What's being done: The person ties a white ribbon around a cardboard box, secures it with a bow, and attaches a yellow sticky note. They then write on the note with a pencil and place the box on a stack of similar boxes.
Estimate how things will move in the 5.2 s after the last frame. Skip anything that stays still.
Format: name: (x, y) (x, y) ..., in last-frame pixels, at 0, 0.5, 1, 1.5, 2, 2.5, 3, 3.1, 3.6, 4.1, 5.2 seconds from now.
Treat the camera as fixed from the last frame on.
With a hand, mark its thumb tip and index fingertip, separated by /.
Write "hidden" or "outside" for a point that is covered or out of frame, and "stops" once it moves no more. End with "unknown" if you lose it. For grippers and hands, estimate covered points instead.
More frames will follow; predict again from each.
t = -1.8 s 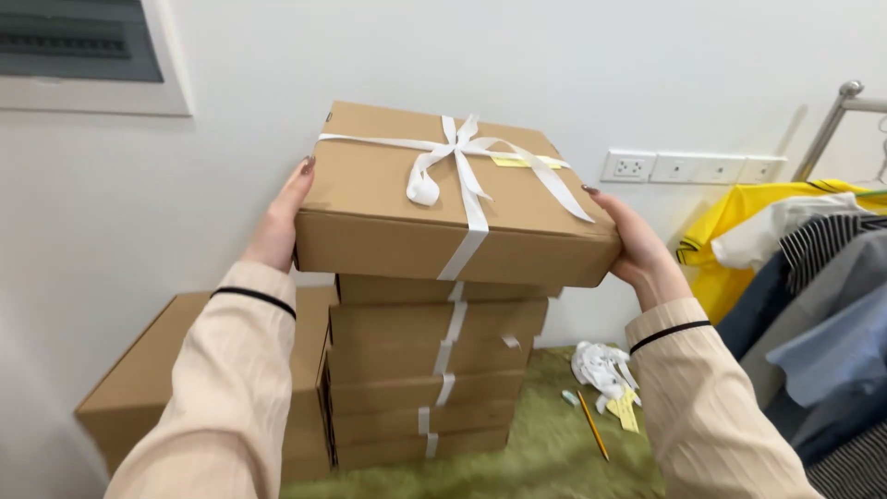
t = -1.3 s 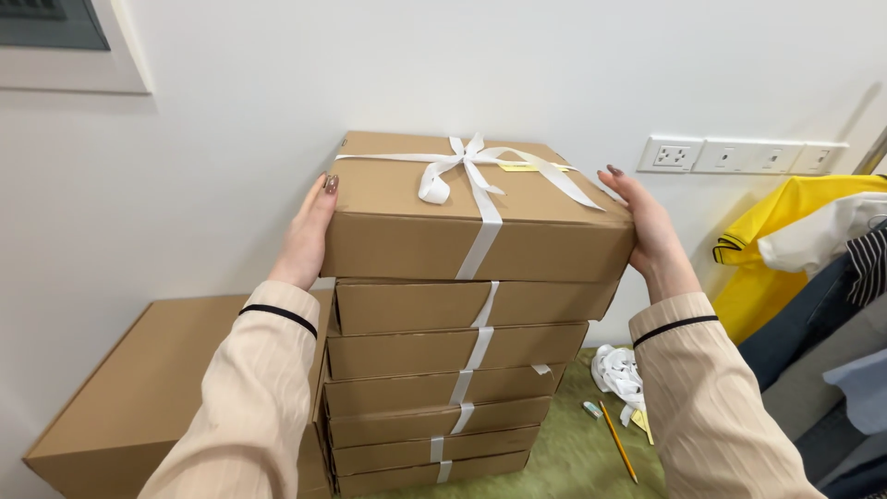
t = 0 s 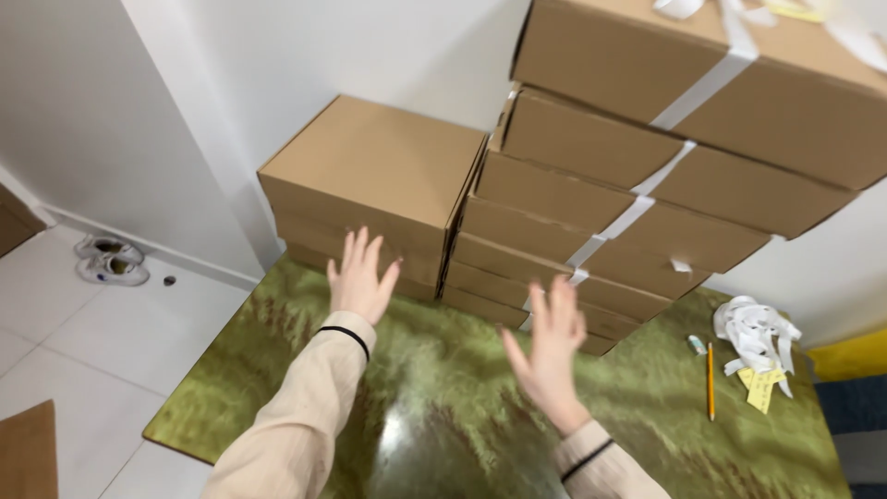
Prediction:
plain cardboard box: (374, 173) (374, 173) (350, 148) (316, 168) (312, 186) (343, 199) (294, 256) (282, 274) (290, 348) (313, 351) (476, 321)
left hand: (398, 262)/(380, 239) (292, 197)/(267, 177) (274, 163)/(270, 169) (213, 174)/(227, 188) (220, 185)/(229, 199) (269, 184)/(269, 190) (213, 248)/(219, 242) (198, 268)/(209, 258) (224, 334)/(223, 327) (301, 360)/(289, 329) (633, 428)/(627, 403)
right hand: (505, 330)/(534, 282) (391, 246)/(421, 216) (406, 215)/(439, 210) (397, 238)/(430, 239) (384, 242)/(410, 246) (411, 228)/(438, 232) (349, 302)/(398, 290) (339, 331)/(393, 315) (348, 393)/(394, 372) (439, 462)/(470, 427) (736, 435)/(737, 430)

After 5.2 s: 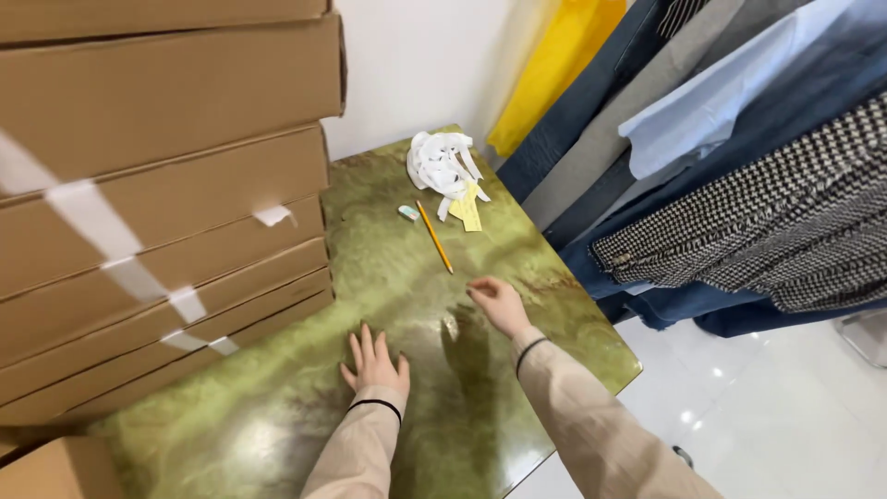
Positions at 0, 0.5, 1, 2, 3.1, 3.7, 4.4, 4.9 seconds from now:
long white ribbon: hidden hidden (444, 170) (464, 232) (430, 320) (426, 360) (399, 394) (363, 401)
left hand: (401, 357)/(384, 336) (419, 309)/(395, 285) (419, 304)/(397, 278) (427, 274)/(456, 297) (385, 419)/(383, 429) (236, 483)/(236, 487) (506, 369)/(481, 351) (231, 412)/(229, 405)
right hand: (468, 292)/(469, 284) (456, 206)/(457, 196) (439, 190)/(440, 185) (475, 304)/(470, 302) (474, 179)/(468, 187) (570, 243)/(566, 260) (487, 311)/(456, 312) (463, 347)/(447, 324)

